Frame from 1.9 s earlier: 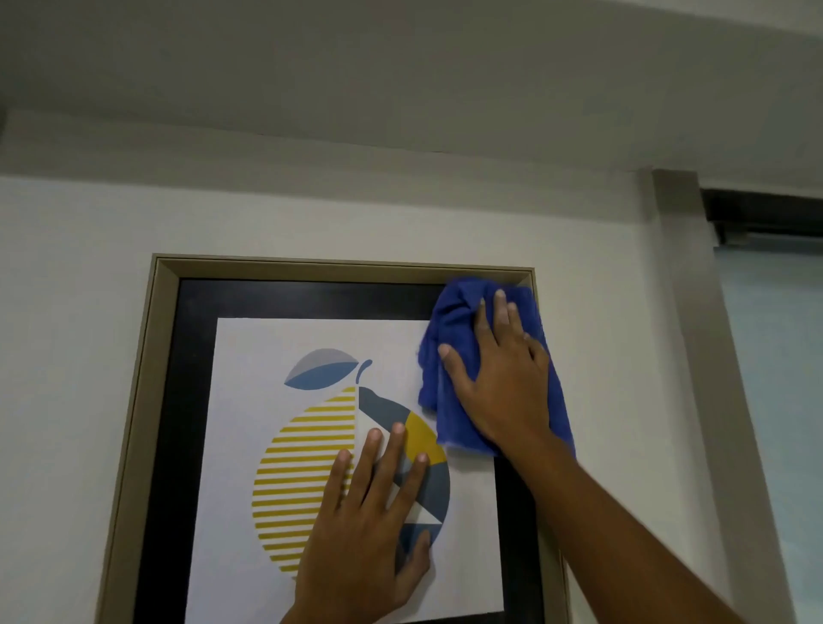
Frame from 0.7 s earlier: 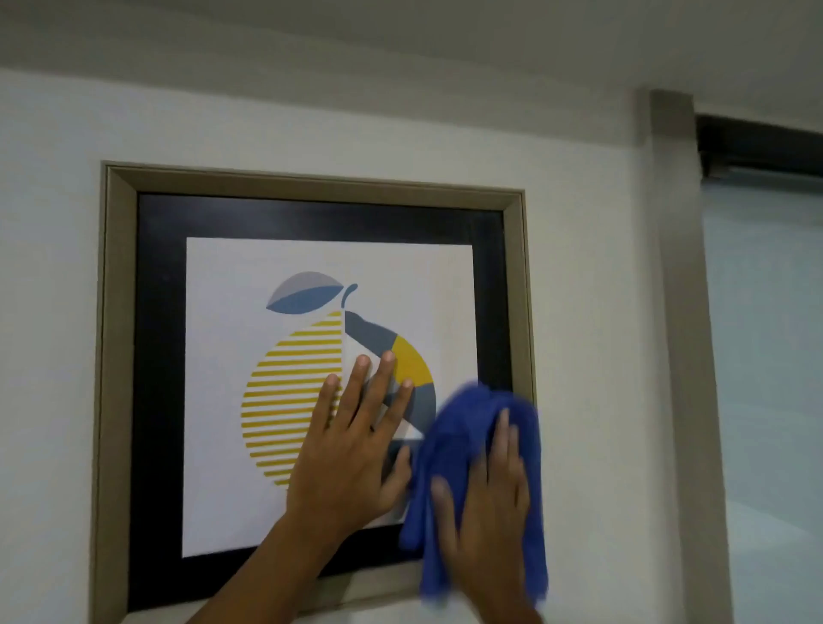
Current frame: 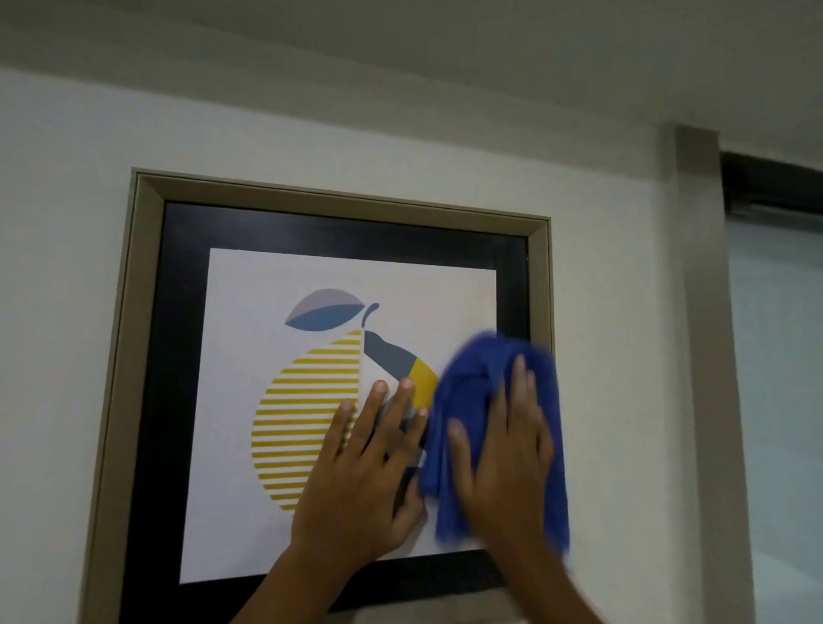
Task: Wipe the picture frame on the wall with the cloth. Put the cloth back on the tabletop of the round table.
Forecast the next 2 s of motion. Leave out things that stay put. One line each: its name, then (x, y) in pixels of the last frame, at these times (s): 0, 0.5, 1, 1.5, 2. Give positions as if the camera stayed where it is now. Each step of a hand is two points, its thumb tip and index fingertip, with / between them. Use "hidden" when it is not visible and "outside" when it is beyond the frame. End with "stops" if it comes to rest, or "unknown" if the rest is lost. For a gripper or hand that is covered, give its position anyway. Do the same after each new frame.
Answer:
blue cloth: (496, 441) (499, 328) (526, 589) outside hidden
left hand: (417, 477)/(414, 406) (413, 476)/(416, 408) (437, 548)/(449, 473) outside unknown
right hand: (450, 423)/(498, 369) (463, 304)/(501, 259) (500, 576)/(511, 513) outside unknown

